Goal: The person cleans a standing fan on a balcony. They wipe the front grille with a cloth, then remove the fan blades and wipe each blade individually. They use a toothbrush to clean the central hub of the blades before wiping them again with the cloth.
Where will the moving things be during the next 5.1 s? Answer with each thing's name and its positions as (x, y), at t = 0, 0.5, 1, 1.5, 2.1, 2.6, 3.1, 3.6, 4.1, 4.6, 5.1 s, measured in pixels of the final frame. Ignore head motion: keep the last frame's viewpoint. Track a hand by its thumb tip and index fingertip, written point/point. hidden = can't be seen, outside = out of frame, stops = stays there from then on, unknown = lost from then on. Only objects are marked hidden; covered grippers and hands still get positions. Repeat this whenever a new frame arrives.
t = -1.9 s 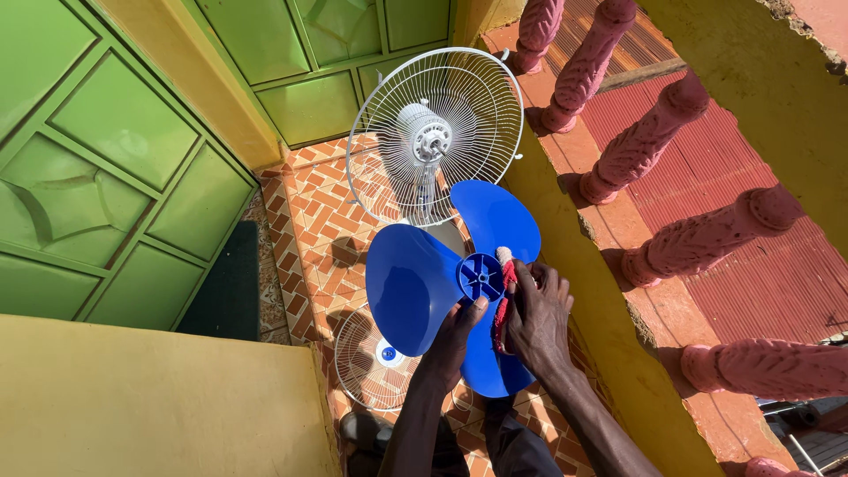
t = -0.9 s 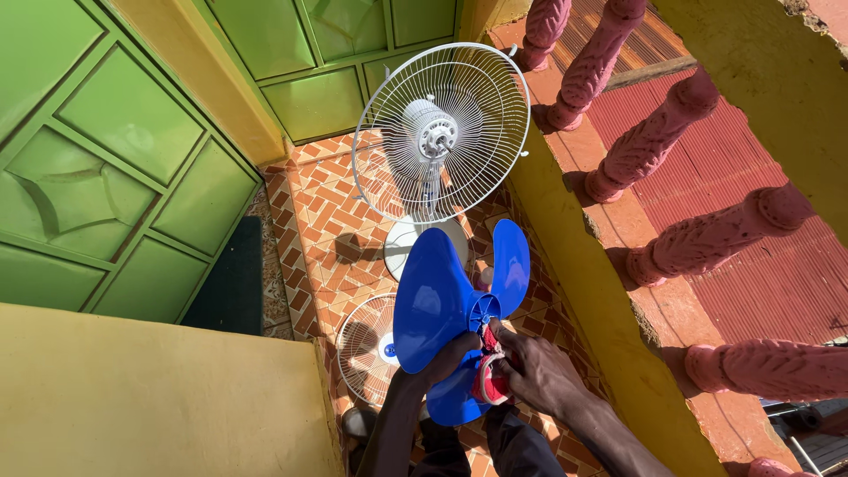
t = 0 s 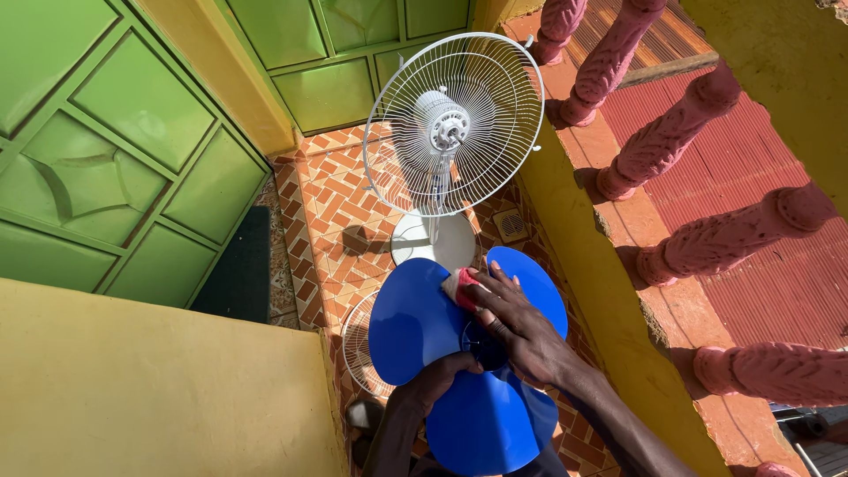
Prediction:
blue three-blade fan propeller: (480, 344) (405, 335) (378, 343) (390, 322) (417, 333) (422, 338) (439, 317) (467, 295) (462, 282) (472, 279) (468, 279)
red and white striped cloth: (462, 286) (483, 314) (411, 344) hidden hidden hidden hidden hidden hidden hidden hidden
yellow toothbrush: hidden hidden hidden hidden (469, 266) (461, 276) (483, 318) (493, 296) (503, 309) (494, 304) (484, 306)
left hand: (476, 365)/(484, 344) (401, 361)/(407, 355) (371, 360)/(383, 347) (392, 337)/(397, 337) (418, 336)/(422, 344) (424, 345)/(427, 345) (447, 321)/(451, 315) (466, 317)/(459, 302) (464, 307)/(464, 299) (474, 302)/(456, 305) (467, 293)/(466, 295)
right hand: (491, 305)/(481, 272) (477, 314)/(482, 321) (429, 356)/(421, 349) (494, 288)/(486, 297) (465, 280)/(470, 286) (466, 287)/(465, 290) (521, 334)/(506, 317) (532, 332)/(507, 305) (543, 359)/(514, 316) (537, 338)/(521, 319) (520, 333)/(525, 329)

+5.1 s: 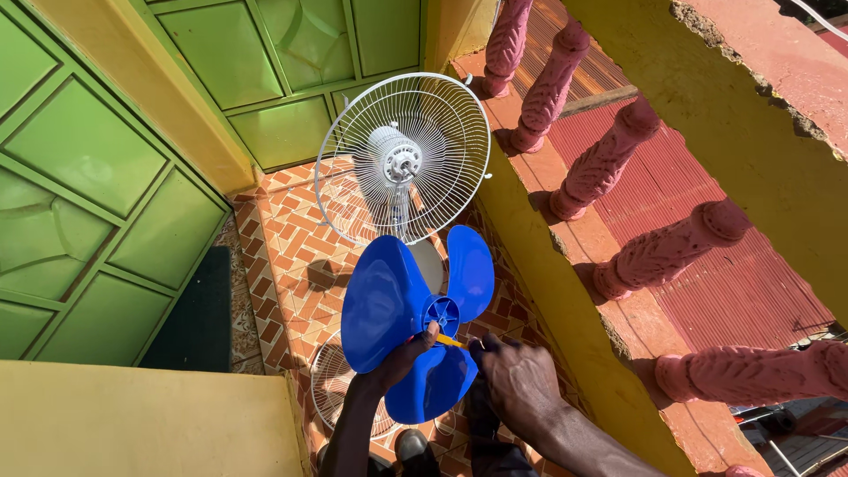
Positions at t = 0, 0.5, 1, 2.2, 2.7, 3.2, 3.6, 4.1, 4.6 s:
blue three-blade fan propeller: (439, 317) (447, 331) (450, 334) (433, 317) (430, 289) (403, 286) (414, 282) (433, 297) (428, 303)
yellow toothbrush: (454, 343) (457, 356) (475, 358) (483, 333) (438, 353) (436, 345) (469, 315) (455, 316) (468, 327)
left hand: (437, 331)/(438, 333) (444, 339)/(441, 332) (442, 339)/(438, 332) (441, 330)/(433, 315) (430, 322)/(413, 275) (417, 309)/(407, 287) (405, 295)/(404, 289) (422, 311)/(424, 299) (420, 312)/(402, 327)
right hand: (491, 369)/(497, 365) (480, 379)/(488, 372) (489, 378)/(499, 375) (489, 358)/(488, 348) (464, 346)/(465, 334) (465, 354)/(459, 337) (483, 346)/(485, 326) (490, 362)/(467, 322) (499, 359)/(479, 327)

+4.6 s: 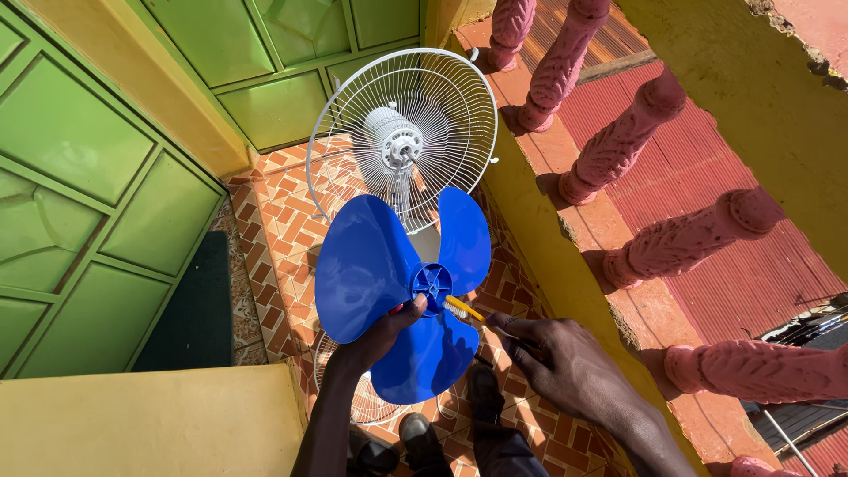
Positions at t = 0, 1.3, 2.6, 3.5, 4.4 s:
blue three-blade fan propeller: (431, 288) (447, 309) (352, 370) (384, 360) (419, 303)
red and white striped cloth: hidden hidden hidden (383, 390) (519, 300)
yellow toothbrush: (474, 314) (459, 308) (454, 310) (444, 307) hidden
left hand: (423, 298)/(404, 314) (437, 330)/(434, 335) (351, 386)/(357, 381) (382, 380)/(387, 374) (419, 322)/(425, 314)
right hand: (509, 349)/(486, 314) (494, 339)/(471, 318) (458, 324)/(458, 329) (454, 327)/(456, 325) (541, 286)/(528, 287)

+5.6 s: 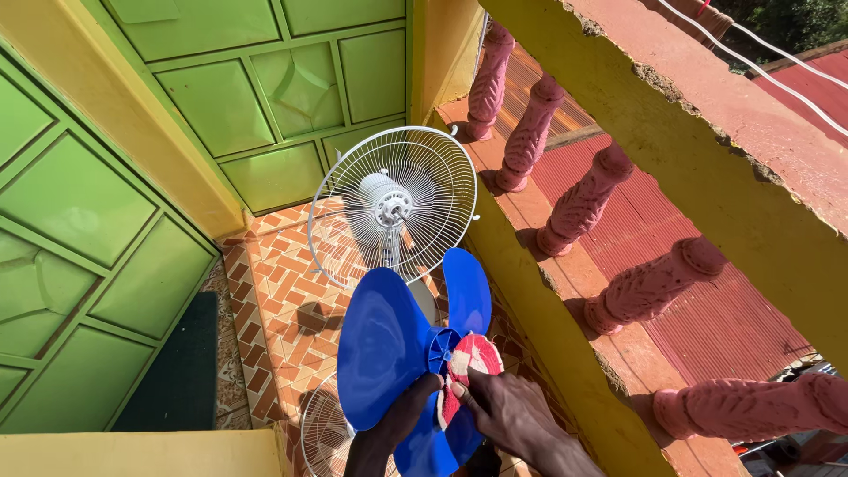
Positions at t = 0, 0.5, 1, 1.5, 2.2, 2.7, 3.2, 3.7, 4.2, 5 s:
blue three-blade fan propeller: (443, 352) (431, 346) (450, 347) (448, 348) (446, 344) (451, 357) (435, 372) (434, 375) (431, 386) (437, 354)
red and white striped cloth: (470, 368) (486, 372) (471, 372) (459, 374) (461, 356) (461, 357) (453, 366) (472, 361) (457, 357) (495, 351)
left hand: (437, 377)/(432, 383) (419, 359)/(427, 357) (440, 358)/(448, 364) (430, 353)/(441, 370) (425, 347)/(438, 360) (430, 352)/(445, 363) (434, 391)/(437, 394) (437, 394)/(440, 392) (443, 409)/(445, 399) (433, 373)/(433, 374)
right hand: (450, 382)/(470, 399) (499, 374)/(501, 401) (460, 413)/(466, 412) (446, 397)/(441, 401) (435, 396)/(434, 392) (457, 361)/(455, 394) (442, 409)/(444, 404) (476, 379)/(470, 400) (446, 392)/(462, 415) (524, 354)/(497, 361)

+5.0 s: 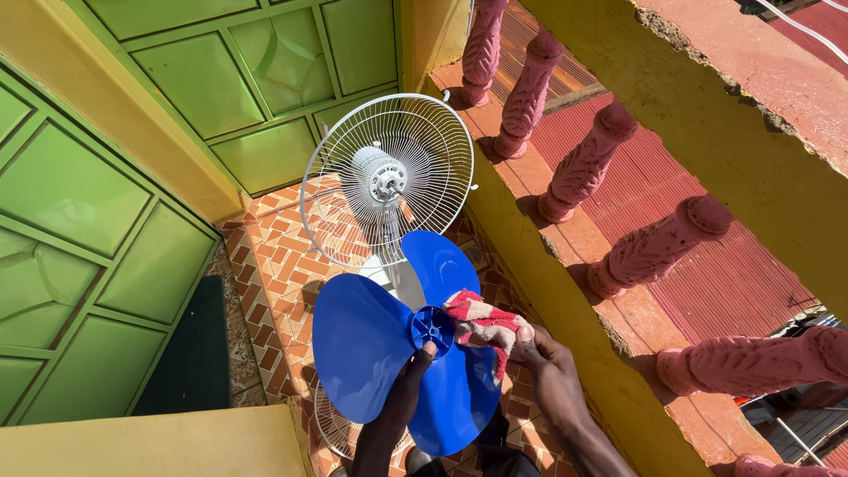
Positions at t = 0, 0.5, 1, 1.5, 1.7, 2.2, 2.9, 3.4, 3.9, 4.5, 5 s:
blue three-blade fan propeller: (431, 331) (448, 355) (454, 375) (428, 348) (437, 353) (444, 344) (454, 345) (460, 344) (412, 320) (447, 327) (451, 330)
red and white striped cloth: (488, 326) (472, 306) (476, 289) (529, 338) (478, 388) (481, 374) (478, 416) (447, 417) (540, 353) (497, 305) (471, 292)
left hand: (427, 351)/(428, 352) (442, 377)/(450, 373) (439, 392)/(443, 381) (416, 368)/(419, 351) (425, 367)/(432, 363) (441, 358)/(454, 363) (448, 370)/(431, 342) (424, 361)/(456, 374) (405, 341)/(416, 329) (445, 345)/(437, 341) (450, 354)/(447, 336)
right hand: (517, 327)/(491, 335) (464, 316)/(471, 319) (482, 286)/(493, 291) (529, 320)/(522, 330) (473, 366)/(490, 388) (463, 355)/(487, 384) (469, 372)/(461, 384) (469, 372)/(451, 384) (544, 344)/(529, 346) (508, 370)/(484, 326) (478, 349)/(463, 309)

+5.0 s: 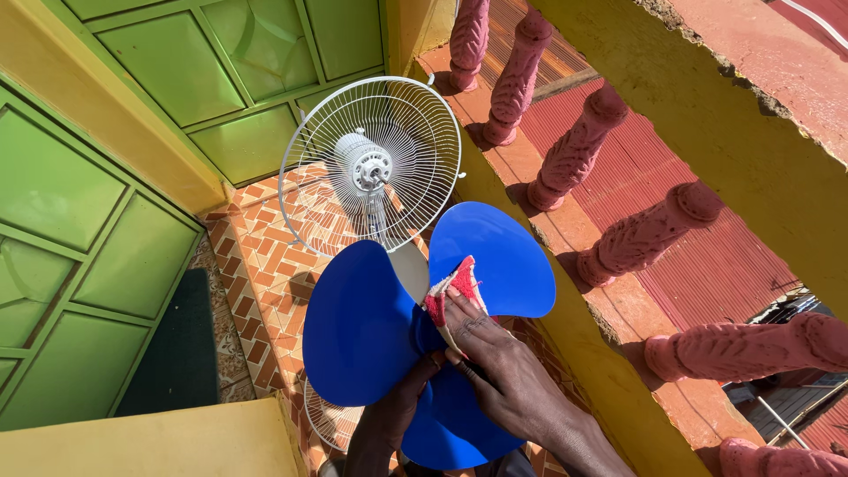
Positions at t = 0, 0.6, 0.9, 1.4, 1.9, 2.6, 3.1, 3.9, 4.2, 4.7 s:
blue three-blade fan propeller: (437, 331) (438, 335) (443, 334) (441, 339) (434, 339) (439, 352) (461, 374) (474, 388) (474, 390) (479, 410)
red and white striped cloth: (454, 294) (566, 296) (479, 329) (462, 346) (463, 361) (454, 358) (475, 356) (463, 331) (464, 353) (447, 343)
left hand: (436, 357)/(434, 337) (432, 358)/(428, 340) (439, 360)/(435, 347) (436, 364)/(438, 353) (426, 361)/(430, 354) (423, 356)/(435, 365) (455, 385)/(451, 378) (455, 407)/(454, 386) (451, 407)/(451, 389) (462, 431)/(459, 400)
right hand: (461, 354)/(446, 312) (558, 325)/(542, 324) (461, 375)/(474, 386) (458, 379)/(477, 402) (449, 396)/(462, 415) (433, 409)/(424, 375) (489, 363)/(481, 386) (432, 377)/(448, 384) (425, 396)/(436, 395) (421, 378)/(422, 359)

